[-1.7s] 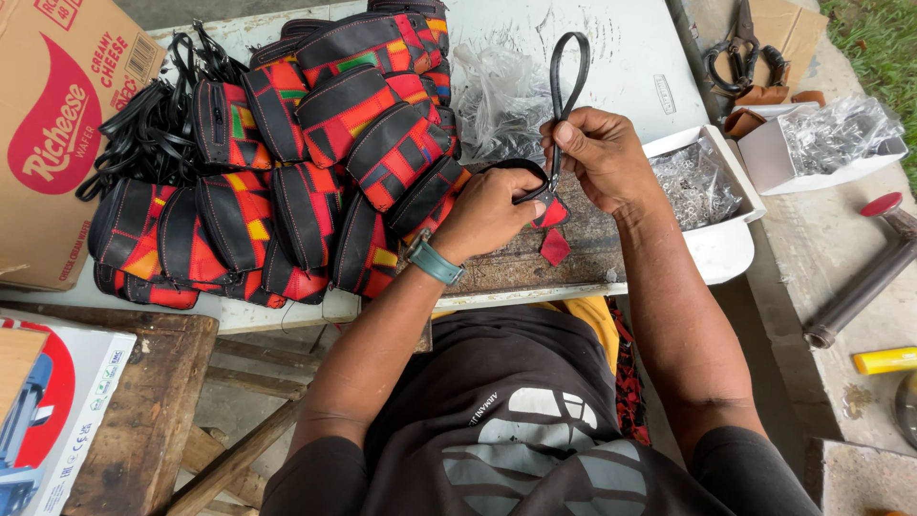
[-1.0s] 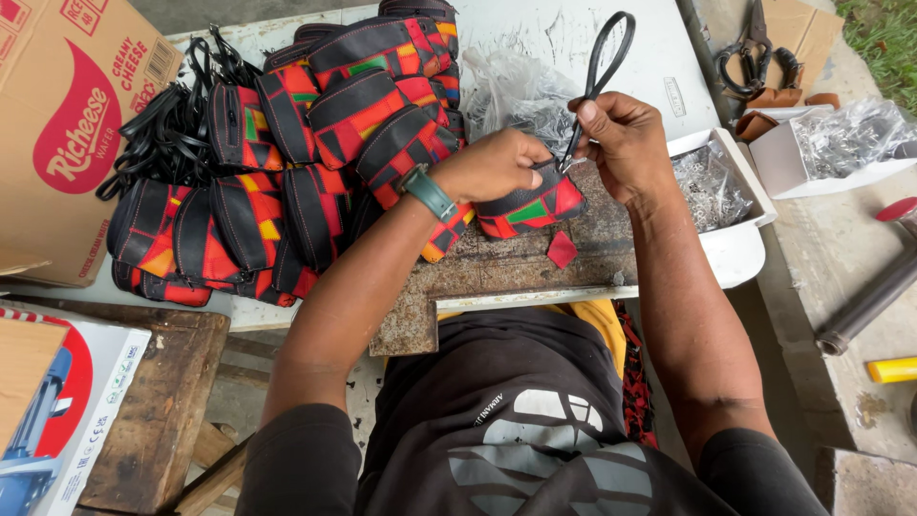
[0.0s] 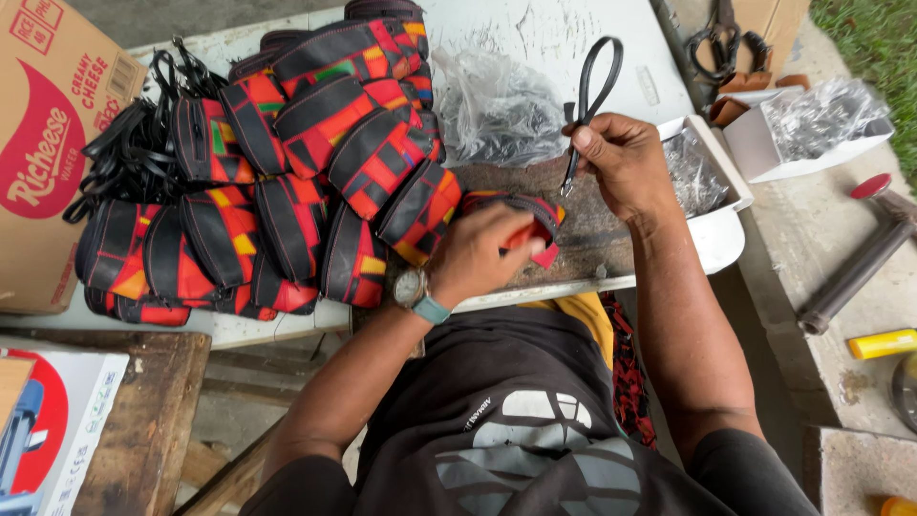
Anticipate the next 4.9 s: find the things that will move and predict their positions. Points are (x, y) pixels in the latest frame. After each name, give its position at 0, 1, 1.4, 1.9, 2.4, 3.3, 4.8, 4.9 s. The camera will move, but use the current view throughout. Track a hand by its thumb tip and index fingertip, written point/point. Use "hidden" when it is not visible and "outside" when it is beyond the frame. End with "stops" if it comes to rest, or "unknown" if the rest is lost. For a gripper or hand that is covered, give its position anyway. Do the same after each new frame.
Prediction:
black wrist strap loop with metal ring: (590, 103) (525, 143) (492, 136) (488, 166) (448, 156) (446, 129) (472, 163) (476, 163)
small black leather tab: (569, 110) (569, 110) (569, 110) (569, 110) (569, 110) (575, 96) (555, 202) (559, 200)
left hand: (538, 245)/(532, 216) (553, 226)/(539, 222) (542, 172)/(543, 170) (541, 197)/(531, 195) (509, 172)/(508, 166) (513, 152)/(508, 151) (523, 193)/(516, 187) (527, 196)/(520, 189)
right hand: (578, 134)/(578, 141) (533, 174)/(533, 171) (560, 158)/(572, 117) (549, 203)/(557, 194) (579, 106)/(583, 104) (586, 108)/(583, 97) (565, 218)/(567, 200) (568, 220)/(574, 194)

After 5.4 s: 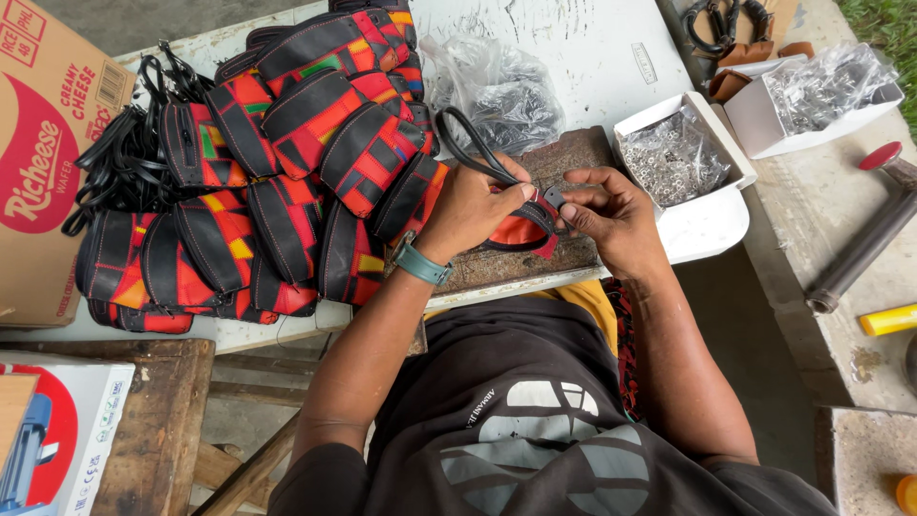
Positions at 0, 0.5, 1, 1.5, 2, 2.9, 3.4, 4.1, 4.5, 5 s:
black wrist strap loop with metal ring: (479, 153) (492, 141) (500, 135) (478, 143) (471, 161) (492, 233) (453, 158) (524, 202) (518, 238) (495, 237)
small black leather tab: (556, 198) (547, 198) (553, 192) (573, 193) (577, 171) (561, 161) (576, 153) (575, 191) (609, 152) (603, 154)
left hand: (528, 189)/(523, 182) (532, 190)/(524, 181) (536, 178)/(534, 173) (542, 180)/(542, 169) (550, 173)/(542, 165) (546, 182)/(533, 185) (539, 164)/(526, 155) (526, 210)/(523, 182) (544, 197)/(545, 181) (529, 185)/(530, 176)
right hand: (567, 209)/(571, 178) (559, 212)/(561, 187) (561, 207)/(566, 192) (562, 204)/(571, 188) (571, 185)/(584, 180) (573, 169)/(582, 172) (585, 159)/(590, 156) (582, 201)/(601, 190) (629, 144)/(618, 139) (625, 147)/(615, 145)

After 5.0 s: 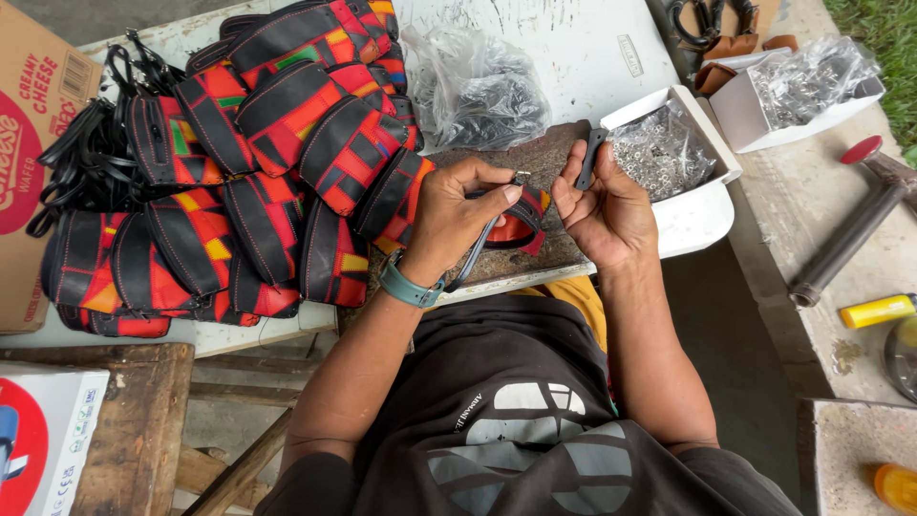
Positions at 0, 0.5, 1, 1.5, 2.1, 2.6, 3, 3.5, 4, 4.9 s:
red and black patterned zip pouch: (516, 222) (516, 222) (516, 222) (516, 222) (541, 163) (489, 98) (465, 96) stops
black wrist strap loop with metal ring: (479, 244) (473, 199) (447, 226) (480, 150) (497, 185) (459, 180) (467, 109) (464, 116) (461, 114) hidden
small black leather tab: (589, 158) (527, 200) hidden hidden hidden hidden (524, 136) (493, 144) (485, 152) (496, 143)
left hand: (514, 190)/(514, 180) (499, 196)/(494, 188) (492, 187)/(489, 181) (484, 84)/(489, 82) (524, 175)/(521, 165) (474, 91)/(467, 85) (468, 119)/(462, 112) (457, 115)/(454, 110) (452, 107)/(457, 105) (484, 145)/(481, 141)
right hand: (611, 150)/(601, 148) (528, 211)/(554, 167) (639, 285)/(642, 264) (559, 127)/(558, 113) (556, 181)/(560, 133) (504, 91)/(503, 75) (570, 112)/(528, 93) (557, 121)/(503, 101) (547, 131)/(493, 112) (503, 146)/(500, 137)

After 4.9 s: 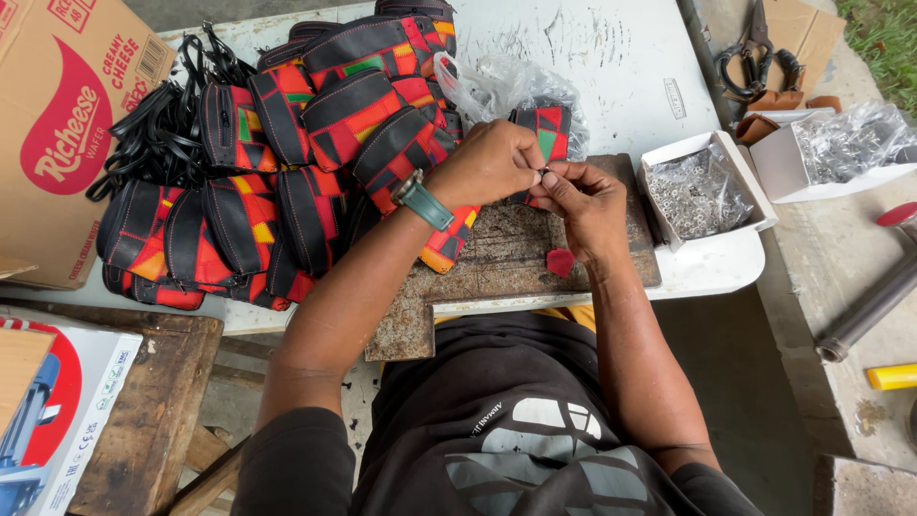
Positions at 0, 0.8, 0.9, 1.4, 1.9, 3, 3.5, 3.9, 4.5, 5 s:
black wrist strap loop with metal ring: hidden hidden hidden hidden hidden hidden (452, 118) (454, 115) (543, 187) (538, 180)
small black leather tab: (545, 173) (549, 190) (548, 189) (557, 197) (572, 201) (557, 194) (544, 181) (548, 184) (554, 188) (549, 198)
left hand: (534, 175)/(531, 170) (528, 171)/(524, 163) (531, 175)/(527, 168) (530, 182)/(530, 178) (546, 192)/(543, 186) (531, 157)/(538, 160) (532, 159)/(528, 162) (536, 161)/(545, 161) (538, 171)/(543, 174) (530, 174)/(533, 167)
right hand: (551, 177)/(549, 168) (565, 210)/(555, 178) (559, 200)/(555, 179) (550, 215)/(555, 186) (561, 203)/(566, 190) (569, 181)/(550, 180) (552, 195)/(550, 174) (547, 204)/(545, 167) (549, 212)/(547, 193) (545, 221)/(554, 192)

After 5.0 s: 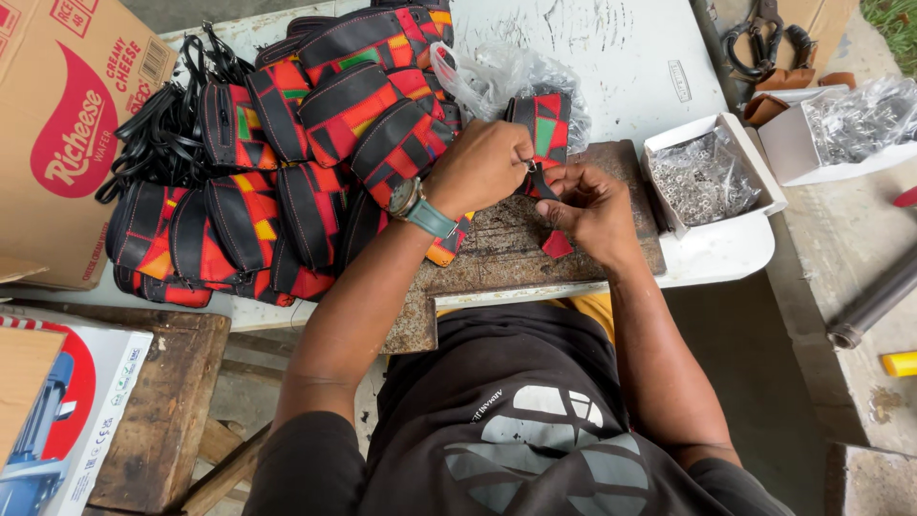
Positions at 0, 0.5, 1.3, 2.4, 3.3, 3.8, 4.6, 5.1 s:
red and black patterned zip pouch: (540, 129) (540, 129) (540, 129) (540, 129) (540, 129) (540, 129) (555, 104) (546, 153)
black wrist strap loop with metal ring: (529, 166) (525, 165) (519, 228) (516, 240) (516, 241) (503, 257) (676, 199) (619, 229)
small black leather tab: (542, 185) (554, 181) (556, 177) (586, 203) (564, 197) (534, 195) (586, 180) (547, 201)
left hand: (521, 160)/(523, 153) (525, 165)/(517, 160) (541, 171)/(542, 172) (545, 203)/(552, 188) (543, 201)/(545, 177) (535, 212)/(534, 188) (559, 92)/(558, 87) (547, 172)/(540, 174)
right hand: (538, 208)/(546, 178) (570, 183)/(565, 179) (571, 179)/(571, 182) (562, 205)/(578, 201) (571, 212)/(581, 200) (548, 210)/(553, 197) (591, 183)/(611, 152) (550, 200)/(563, 184)

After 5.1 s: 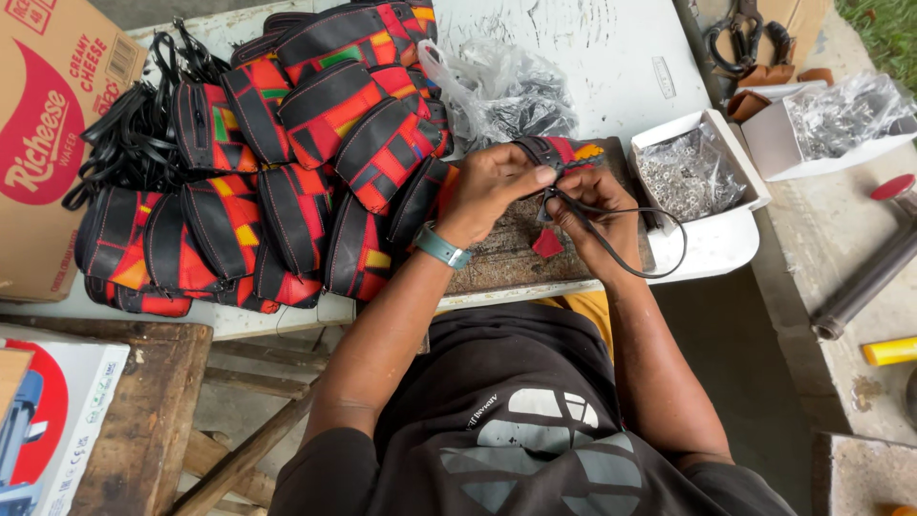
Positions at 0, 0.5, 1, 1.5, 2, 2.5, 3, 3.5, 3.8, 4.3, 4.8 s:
red and black patterned zip pouch: (552, 161) (559, 162) (545, 175) (539, 178) (540, 169) (531, 167) (525, 165) (520, 161) (525, 162) (541, 169) (539, 148)
black wrist strap loop with metal ring: (619, 232) (634, 200) (640, 217) (629, 200) (600, 251) (552, 253) (548, 249) (544, 243) (552, 243) (581, 241) (556, 228)
small black leather tab: (546, 205) (548, 209) (553, 213) (545, 214) (539, 209) (522, 196) (516, 192) (511, 187) (517, 190) (542, 195) (524, 179)
small clear bag of silver rivets: (689, 175) (689, 175) (689, 175) (689, 175) (689, 175) (689, 175) (679, 162) (691, 102) (644, 62) (624, 88) (624, 88)
left hand: (545, 175)/(537, 177) (551, 173)/(547, 169) (529, 180)/(532, 189) (531, 184)/(523, 205) (531, 179)/(532, 184) (523, 173)/(523, 178) (513, 171)/(511, 177) (506, 168)/(510, 169) (513, 172)/(514, 174) (532, 177)/(523, 193) (524, 159)/(524, 164)
right hand: (548, 204)/(561, 187) (555, 205)/(563, 195) (560, 215)/(565, 200) (553, 213)/(554, 207) (547, 218)/(542, 204) (663, 174)/(661, 153) (699, 177)/(700, 162) (731, 104)/(736, 89) (654, 48)/(651, 48) (686, 165)/(691, 175) (678, 132)/(686, 133)

